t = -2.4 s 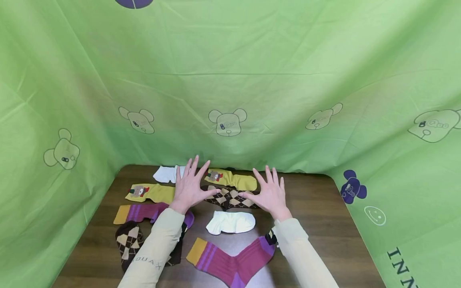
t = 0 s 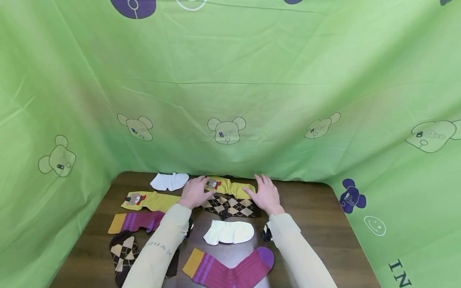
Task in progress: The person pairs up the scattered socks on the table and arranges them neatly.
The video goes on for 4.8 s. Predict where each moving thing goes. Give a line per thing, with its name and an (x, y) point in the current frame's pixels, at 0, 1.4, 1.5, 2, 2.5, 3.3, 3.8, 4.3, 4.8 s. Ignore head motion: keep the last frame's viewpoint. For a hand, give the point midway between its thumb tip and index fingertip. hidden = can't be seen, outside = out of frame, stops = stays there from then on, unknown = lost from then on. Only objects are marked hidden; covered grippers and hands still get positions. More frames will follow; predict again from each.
yellow sock with cartoon patch: (230, 188) (230, 191) (230, 192) (230, 194) (231, 194) (231, 194) (234, 193) (239, 190) (248, 186)
left hand: (216, 186) (217, 192) (216, 192) (211, 193) (214, 193) (217, 189) (219, 184) (223, 180) (226, 180)
right hand: (255, 182) (256, 193) (256, 193) (257, 196) (256, 198) (256, 200) (257, 192) (267, 188) (283, 188)

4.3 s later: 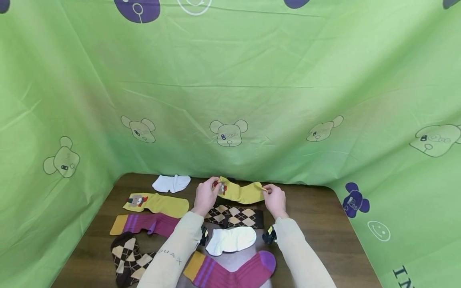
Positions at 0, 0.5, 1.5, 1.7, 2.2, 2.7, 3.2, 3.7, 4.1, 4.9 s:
yellow sock with cartoon patch: (241, 193) (250, 189) (263, 190) (267, 191) (273, 193) (277, 192) stops
left hand: (225, 182) (228, 182) (240, 189) (244, 191) (249, 195) (252, 196) (254, 201) (256, 203) (257, 204) (253, 195)
right hand: (268, 191) (285, 191) (300, 192) (302, 193) (309, 194) (315, 197) (314, 197) (312, 200) (309, 198) (301, 190)

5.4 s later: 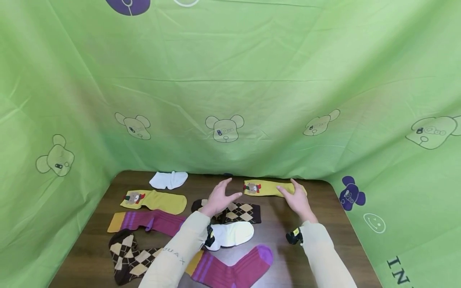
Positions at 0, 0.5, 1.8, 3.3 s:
left hand: (240, 186) (233, 182) (215, 180) (181, 179)
right hand: (292, 183) (282, 183) (263, 184) (239, 185)

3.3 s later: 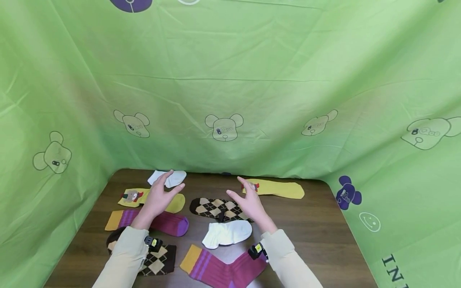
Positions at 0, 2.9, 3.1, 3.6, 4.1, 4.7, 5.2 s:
yellow sock with cartoon patch: (145, 198) (162, 200) (162, 200) (161, 200) (161, 197) (167, 188) (175, 187)
right hand: (237, 184) (185, 214) (184, 216) (184, 217) (185, 209) (194, 197) (207, 192)

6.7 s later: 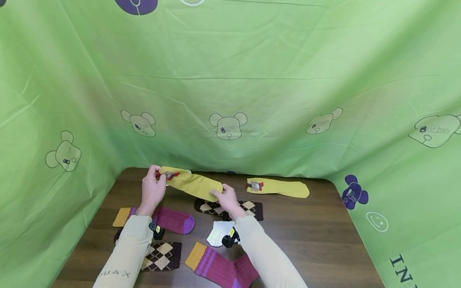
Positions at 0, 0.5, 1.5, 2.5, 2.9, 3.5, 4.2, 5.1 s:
yellow sock with cartoon patch: (191, 183) (198, 181) (213, 178) (227, 178) (233, 179) (242, 180) (256, 183) (271, 181)
left hand: (165, 173) (169, 175) (183, 177) (196, 180) (201, 182) (209, 185) (227, 187) (243, 184)
right hand: (216, 192) (228, 187) (246, 181) (261, 179) (267, 179) (277, 179) (291, 179) (306, 180)

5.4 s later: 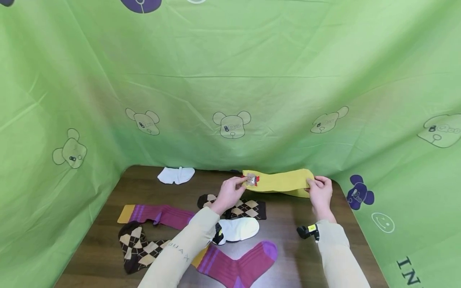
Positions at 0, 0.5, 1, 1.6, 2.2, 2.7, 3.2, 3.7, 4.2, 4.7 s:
left hand: (251, 183) (259, 186) (262, 185) (262, 191) (262, 194) (263, 194) (261, 193) (259, 183) (251, 178) (241, 174)
right hand: (317, 178) (319, 176) (316, 179) (314, 180) (315, 179) (317, 182) (318, 185) (316, 179) (313, 173) (309, 168)

